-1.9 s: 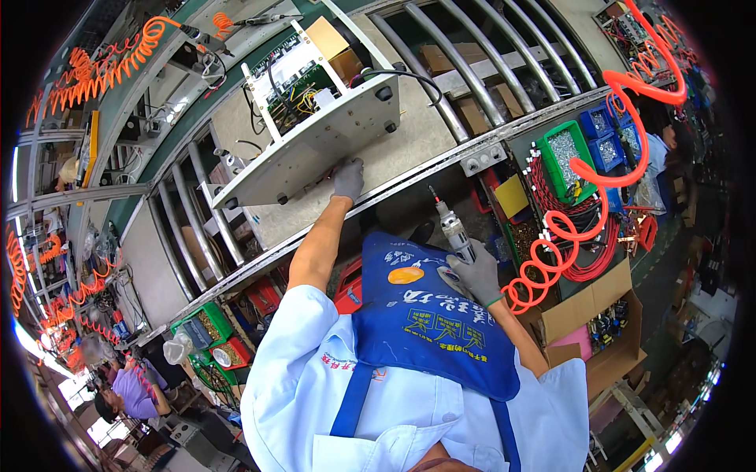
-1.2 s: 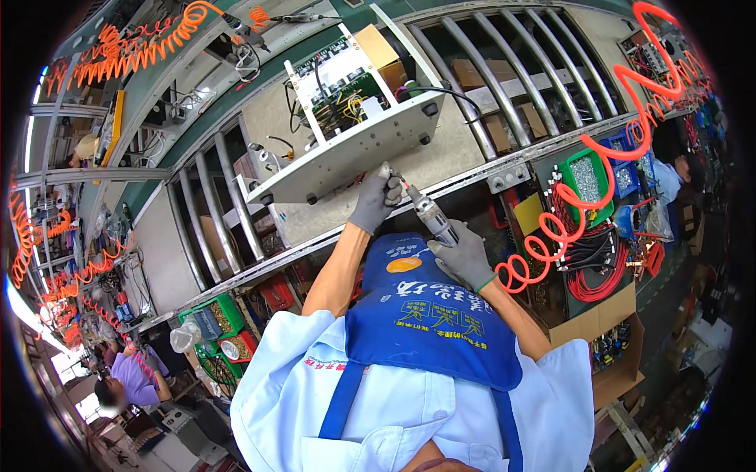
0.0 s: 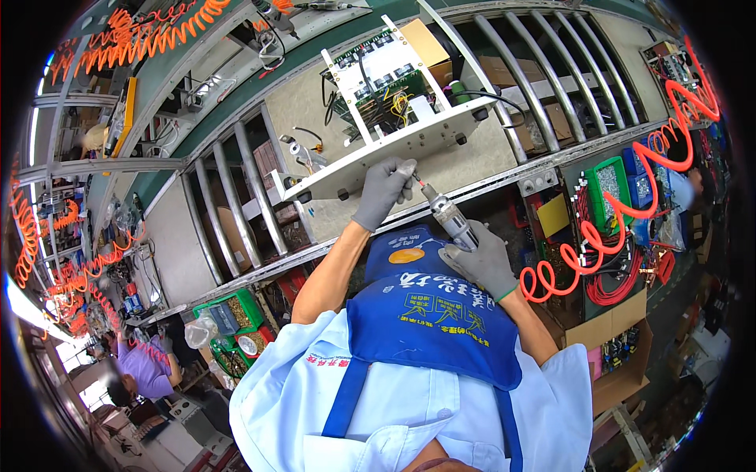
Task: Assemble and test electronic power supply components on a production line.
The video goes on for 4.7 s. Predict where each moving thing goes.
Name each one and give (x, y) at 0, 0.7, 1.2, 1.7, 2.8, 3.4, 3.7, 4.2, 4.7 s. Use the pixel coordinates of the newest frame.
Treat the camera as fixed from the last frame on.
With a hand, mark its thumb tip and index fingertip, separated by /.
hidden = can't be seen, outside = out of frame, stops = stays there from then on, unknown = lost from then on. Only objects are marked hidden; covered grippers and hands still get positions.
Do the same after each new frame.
power supply chassis with green circuit boards: (386, 118) (392, 109) (396, 106) (398, 104) (395, 111) (395, 111) (395, 111) (399, 102) (397, 100)
silver pneumatic screwdriver: (449, 217) (432, 210) (427, 209) (420, 208) (474, 219) (494, 234) (498, 224) (493, 178) (490, 176)
left hand: (409, 164)/(413, 177) (360, 111)/(351, 126) (369, 111)/(361, 129) (378, 109)/(369, 129) (411, 143)/(422, 139) (459, 159)/(463, 158) (469, 153)/(473, 149) (447, 105)/(444, 105) (457, 106)/(439, 115)
right hand: (450, 249)/(461, 229) (431, 244)/(443, 221) (424, 241)/(437, 224) (414, 240)/(427, 227) (463, 253)/(475, 238) (492, 269)/(503, 248) (499, 261)/(498, 250) (491, 211)/(495, 202) (487, 204)/(491, 200)

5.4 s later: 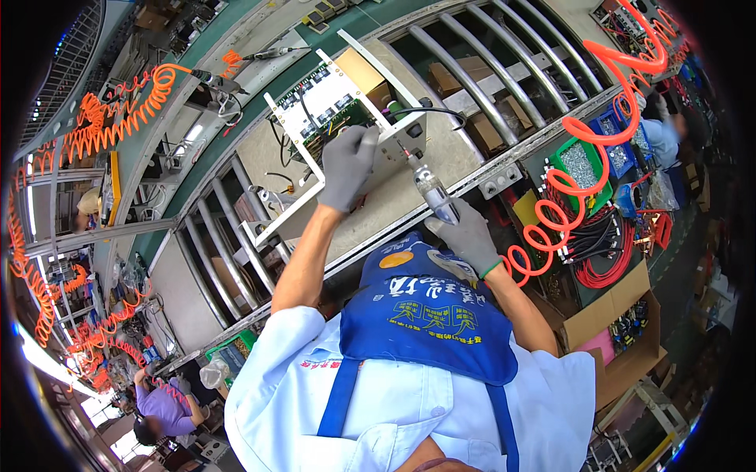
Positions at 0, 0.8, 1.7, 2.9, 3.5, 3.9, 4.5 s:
power supply chassis with green circuit boards: (334, 139) (336, 156) (348, 155) (343, 150) (338, 141) (343, 142) (341, 150)
silver pneumatic screwdriver: (433, 192) (425, 254) (385, 231) (378, 228) (413, 240) (507, 216) hidden
left hand: (372, 140)/(373, 144) (370, 211)/(381, 218) (289, 177)/(288, 175) (313, 181)/(305, 197) (316, 187)/(312, 189) (283, 209)/(316, 221) (277, 211)/(300, 214)
right hand: (431, 225)/(443, 214) (434, 284)/(441, 263) (386, 253)/(396, 244) (378, 249)/(389, 243) (419, 265)/(424, 252) (500, 213)/(517, 223) (487, 180)/(496, 171)

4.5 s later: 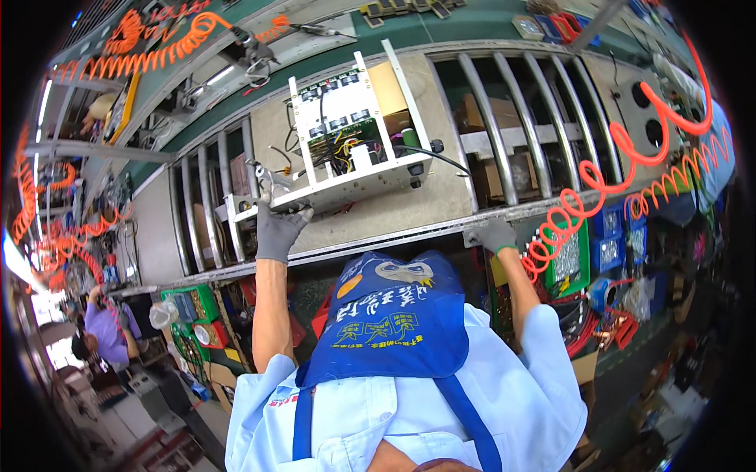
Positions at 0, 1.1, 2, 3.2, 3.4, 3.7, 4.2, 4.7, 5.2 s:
power supply chassis with green circuit boards: (346, 151) (354, 150) (375, 217) (358, 167) (344, 153) (347, 142) (454, 133) (572, 119) (572, 119)
gray pallet board: (354, 153) (354, 153) (354, 153) (354, 153) (352, 149) (358, 146) (434, 130) (522, 110) hidden
left hand: (265, 192)/(287, 199) (285, 205)/(290, 197) (361, 295)/(347, 285) (291, 243)/(281, 245) (288, 239)/(277, 240) (291, 245)/(281, 247) (376, 228)/(370, 233) (483, 205)/(481, 200) (310, 280)/(315, 280)
right hand: (473, 227)/(486, 222) (397, 50)/(396, 48) (484, 236)/(489, 221) (428, 196)/(443, 172) (437, 216)/(448, 194) (435, 216)/(439, 204) (545, 133)/(552, 117) (409, 141)/(404, 125) (126, 431)/(131, 407)

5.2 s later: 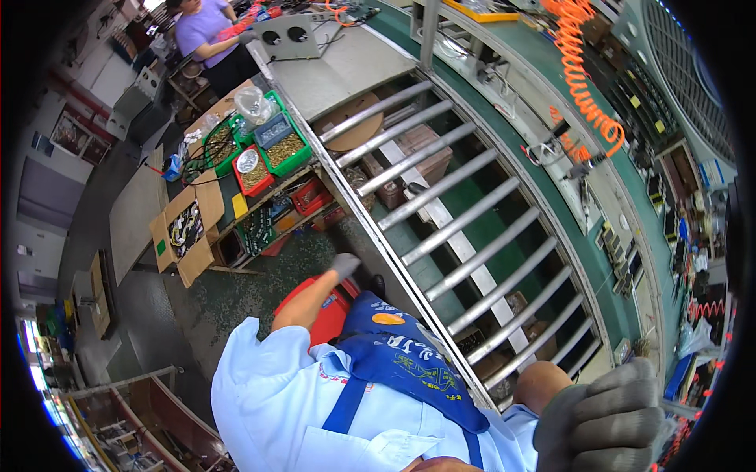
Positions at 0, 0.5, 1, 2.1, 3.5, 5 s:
gray metal chassis with two fans and wires: (292, 38) (292, 38) (292, 38) (292, 38) (404, 180) (436, 258)
left hand: (357, 264)/(358, 268) (329, 299)/(329, 304) (338, 273)/(339, 281) (332, 244)/(329, 244) (351, 135)/(348, 134) (426, 152)/(410, 151)
right hand: outside/(569, 458) (481, 327)/(506, 340) (570, 355)/(574, 385) (593, 323)/(582, 306) (403, 233)/(429, 227) (477, 280)/(502, 276)

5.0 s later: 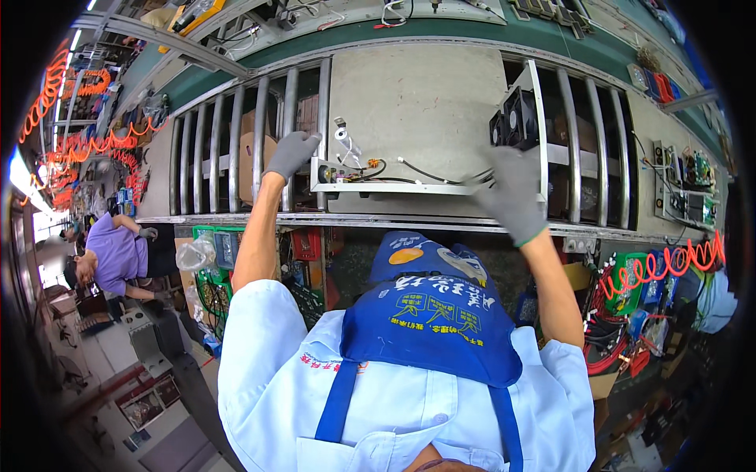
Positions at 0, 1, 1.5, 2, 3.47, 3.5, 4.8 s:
gray metal chassis with two fans and wires: (431, 177) (427, 155) (409, 138) (402, 132) (439, 205) (439, 205) (419, 155)
left hand: (319, 135)/(309, 148) (320, 107)/(320, 113) (341, 151)/(335, 155) (363, 189)/(372, 186) (325, 170)/(324, 167) (325, 172)/(322, 166) (377, 172)/(372, 150)
right hand: (474, 183)/(490, 155) (450, 227)/(455, 221) (455, 221)/(459, 211) (452, 220)/(460, 207) (476, 122)/(479, 112) (476, 124)/(479, 113) (477, 143)/(481, 138)

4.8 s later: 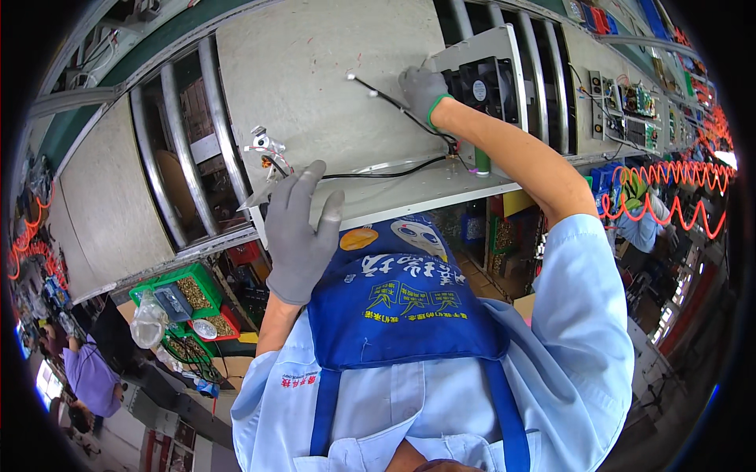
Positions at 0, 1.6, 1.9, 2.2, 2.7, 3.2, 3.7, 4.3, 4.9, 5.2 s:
gray metal chassis with two fans and wires: (396, 179) (408, 166) (411, 165) (403, 145) stops
yellow-handled screwdriver: hidden hidden hidden hidden (574, 222) (569, 214) (579, 222) (481, 222) (469, 205) (466, 204)
left hand: (331, 195)/(315, 168) (427, 102)/(426, 108) (409, 103)/(404, 113) (414, 120)/(411, 125) (379, 96)/(371, 102) (401, 142)/(388, 114) (492, 215)/(503, 195) (485, 194)/(481, 196) (470, 170)/(465, 175) (473, 197)/(472, 182)
right hand: (409, 96)/(412, 90) (485, 133)/(481, 137) (508, 156)/(485, 152) (452, 186)/(446, 195) (495, 214)/(487, 216) (563, 211)/(564, 216) (567, 216)/(565, 215) (471, 229)/(471, 222) (458, 212)/(461, 210) (452, 211)/(454, 213)

